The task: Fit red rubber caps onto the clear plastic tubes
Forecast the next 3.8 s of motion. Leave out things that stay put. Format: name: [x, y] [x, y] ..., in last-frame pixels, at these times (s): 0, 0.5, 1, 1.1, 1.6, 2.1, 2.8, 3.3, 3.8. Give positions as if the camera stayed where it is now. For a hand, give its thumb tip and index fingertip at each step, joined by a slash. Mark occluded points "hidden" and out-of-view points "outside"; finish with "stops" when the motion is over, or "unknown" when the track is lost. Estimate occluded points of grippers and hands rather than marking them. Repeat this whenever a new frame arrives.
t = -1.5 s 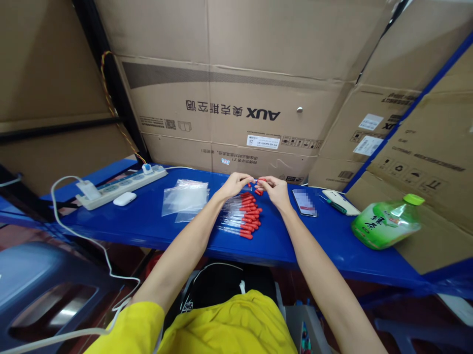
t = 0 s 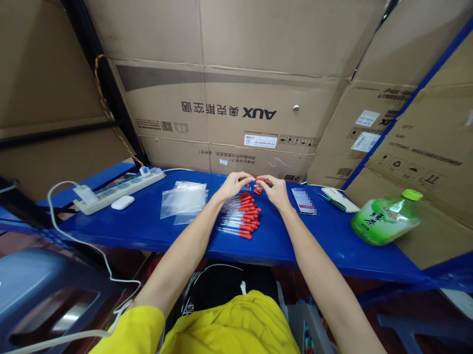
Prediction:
left hand: [255, 179]/[255, 182] [254, 177]/[255, 178] [254, 178]/[256, 181] [254, 179]/[256, 181] [253, 178]/[254, 178] [251, 177]/[254, 181] [252, 179]/[254, 183] [251, 177]/[252, 179] [232, 160]/[245, 165]

